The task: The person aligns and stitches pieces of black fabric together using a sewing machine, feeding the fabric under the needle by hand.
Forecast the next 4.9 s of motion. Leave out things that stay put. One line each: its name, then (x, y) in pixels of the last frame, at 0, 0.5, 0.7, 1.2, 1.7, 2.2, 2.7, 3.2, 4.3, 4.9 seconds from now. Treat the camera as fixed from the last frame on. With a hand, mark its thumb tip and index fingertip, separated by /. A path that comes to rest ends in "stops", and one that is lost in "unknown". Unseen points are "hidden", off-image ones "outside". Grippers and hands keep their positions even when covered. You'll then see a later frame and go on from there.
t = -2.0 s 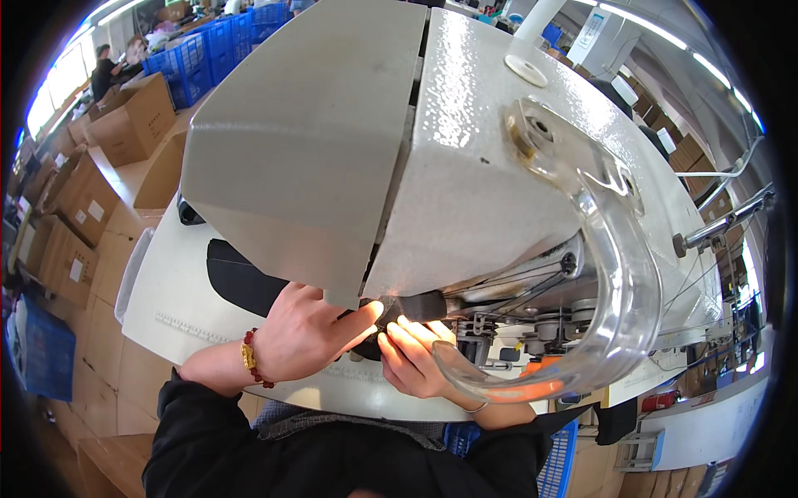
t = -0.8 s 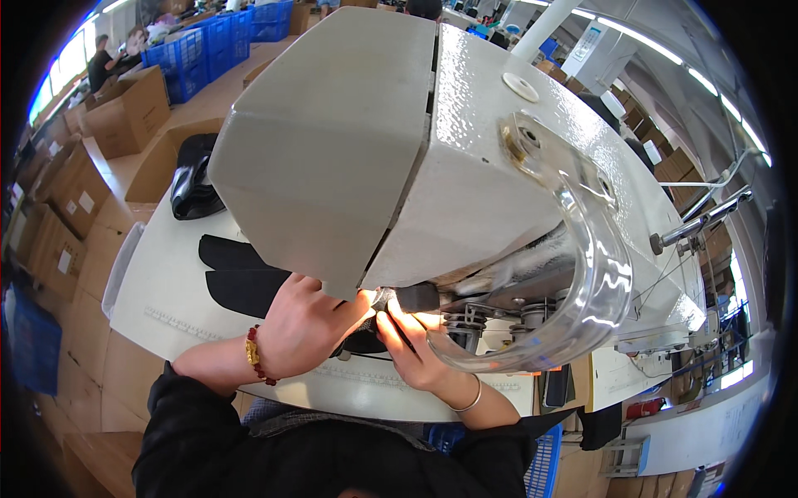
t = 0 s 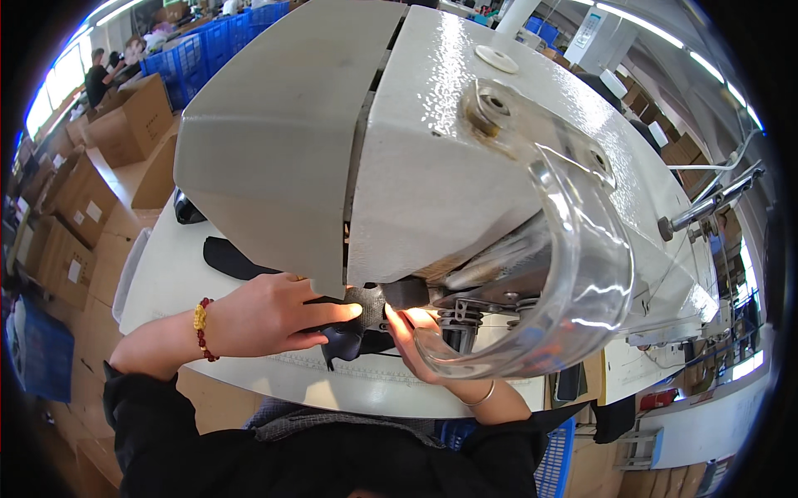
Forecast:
black shoe upper: (355, 319) (369, 321) (370, 321) (358, 338) (356, 327) (368, 324) (369, 324) (364, 329) (350, 325) (350, 316)
left hand: (320, 342)/(351, 315) (353, 342)/(369, 305) (366, 333)/(375, 299) (333, 334)/(356, 311) (327, 345)/(350, 338) (334, 356)/(349, 345) (338, 348)/(354, 338) (342, 326)/(354, 315) (329, 319)/(341, 307) (340, 300)/(348, 286)
right hand: (395, 326)/(388, 310) (373, 337)/(363, 322) (374, 333)/(374, 337) (371, 337)/(362, 325) (374, 335)/(383, 363) (366, 351)/(369, 364) (368, 357)/(382, 360) (377, 341)/(378, 346) (410, 336)/(405, 315) (410, 330)/(417, 314)

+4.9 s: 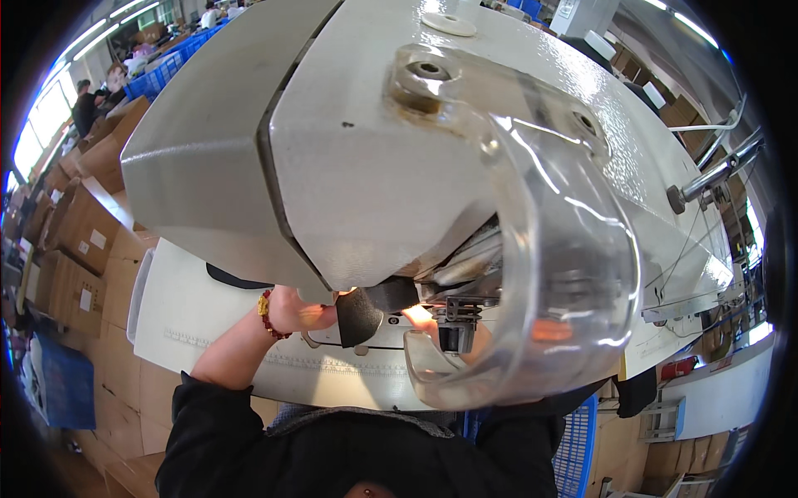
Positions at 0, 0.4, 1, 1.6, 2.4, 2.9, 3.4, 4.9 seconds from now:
black shoe upper: (359, 314) (374, 315) (378, 328) (388, 326) (381, 295) (382, 287) hidden (264, 305)
left hand: (348, 298)/(354, 284) (346, 320)/(348, 301) (342, 329)/(349, 327) (341, 309)/(345, 304) (360, 289)/(349, 269) (368, 290)/(359, 263) (363, 282)/(362, 253) (274, 309)/(283, 291)
right hand: (422, 322)/(428, 305) (401, 345)/(425, 337) (402, 364)/(417, 348) (433, 337)/(428, 322) (398, 327)/(396, 314) (418, 320)/(403, 303) (435, 303)/(423, 296) (356, 331)/(333, 317)

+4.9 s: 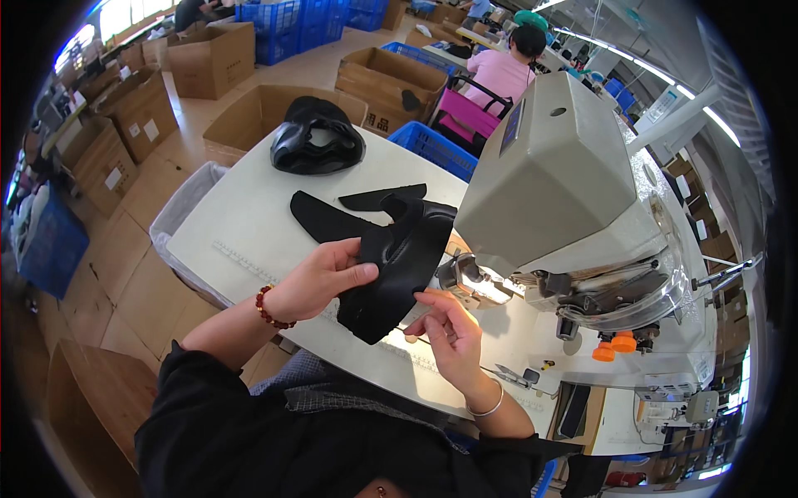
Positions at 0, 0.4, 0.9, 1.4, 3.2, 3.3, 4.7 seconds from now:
black shoe upper: (393, 261) (364, 105) hidden hidden (329, 158) stops
black shoe upper: hidden hidden (493, 474) (468, 471) (426, 317) (426, 317) (435, 317)
left hand: (375, 270)/(386, 258) (332, 200)/(343, 191) (290, 174)/(296, 157) (281, 168)/(285, 149) (435, 311)/(453, 296) (433, 312)/(451, 297) (452, 302)/(458, 289)
right hand: (430, 319)/(419, 299) (474, 367)/(466, 357) (569, 456)/(567, 450) (471, 464)/(489, 462) (452, 341)/(452, 332) (451, 340)/(452, 331) (463, 329)/(462, 316)

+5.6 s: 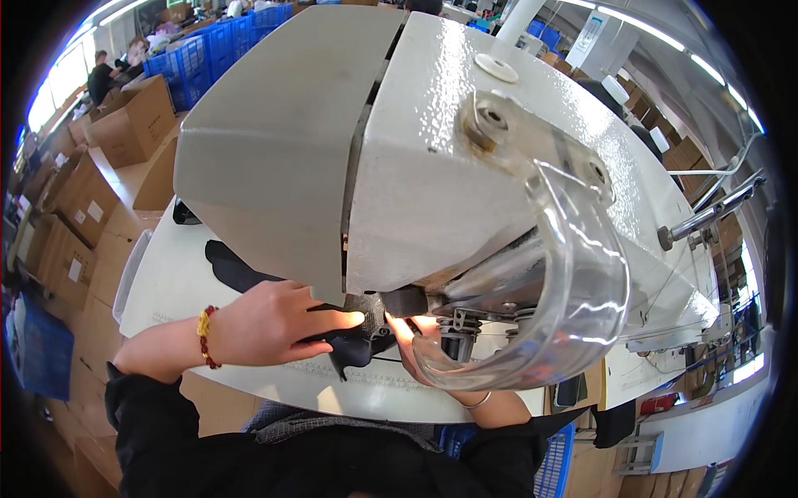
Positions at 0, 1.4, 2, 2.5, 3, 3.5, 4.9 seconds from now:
black shoe upper: (355, 329) (355, 335) (361, 331) (374, 331) (363, 338) (349, 334) (352, 328)
left hand: (319, 354)/(351, 325) (314, 328)/(355, 320) (338, 345)/(352, 335) (341, 349)/(353, 336) (340, 329)/(355, 315) (352, 301)/(362, 284) (336, 309)/(345, 292)
right hand: (412, 330)/(394, 315) (376, 345)/(384, 350) (372, 353)/(365, 359) (366, 363)/(381, 366) (377, 346)/(386, 348) (399, 358)/(396, 350) (428, 329)/(433, 314)

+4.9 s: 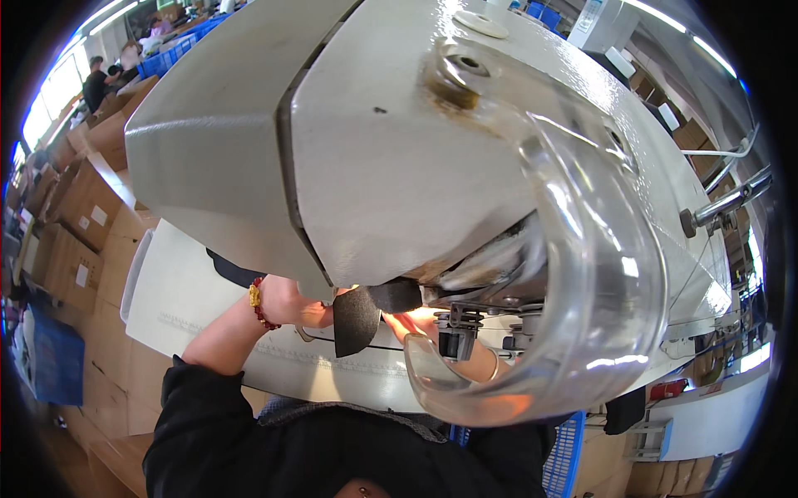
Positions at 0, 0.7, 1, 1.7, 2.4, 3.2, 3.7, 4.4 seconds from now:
black shoe upper: (357, 319) (370, 335) (373, 331) (375, 330) (385, 316) (370, 294) (269, 251) (139, 189)
left hand: (340, 300)/(347, 282) (335, 330)/(342, 329) (340, 317)/(347, 317) (341, 296)/(340, 294) (359, 286)/(350, 254) (370, 285)/(364, 251) (368, 281)/(371, 253) (234, 230)/(230, 220)
right hand: (435, 318)/(440, 303) (385, 376)/(423, 357) (398, 363)/(402, 338) (453, 323)/(456, 297) (401, 334)/(404, 311) (420, 322)/(415, 303) (425, 312)/(410, 292) (536, 335)/(527, 323)

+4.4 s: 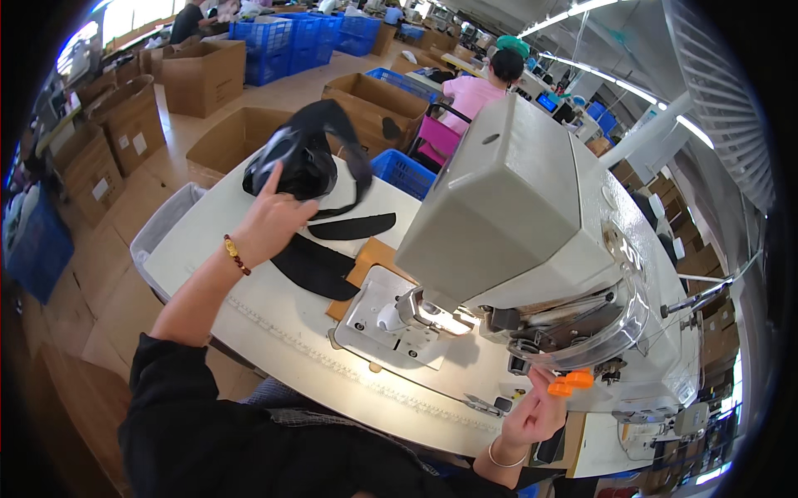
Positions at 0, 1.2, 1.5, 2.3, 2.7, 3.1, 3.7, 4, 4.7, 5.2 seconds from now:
black shoe upper: (318, 152) (354, 178) stops
black shoe upper: hidden (457, 497) outside (431, 345) (414, 344) (417, 342) (423, 352) (425, 341) (404, 339) (405, 345)
flat black fabric piece: (314, 268) (314, 268) (308, 258) (338, 265) (333, 274) (336, 269) (327, 267) (334, 269) (372, 313) (398, 320)
left hand: (303, 225)/(305, 215) (298, 239)/(303, 216) (335, 307)/(354, 285) (392, 340)/(415, 322) (399, 347)/(414, 331) (401, 345)/(419, 329) (401, 345)/(414, 323) (410, 339)/(427, 319) (360, 329)/(402, 330) (370, 355)/(414, 336)
right hand: (539, 389)/(535, 377) (464, 490)/(467, 490) outside (409, 354)/(406, 346) (413, 365)/(414, 360) (412, 366)/(413, 354) (472, 356)/(463, 346) (426, 367)/(434, 341) (427, 363)/(425, 350) (429, 370)/(435, 350)

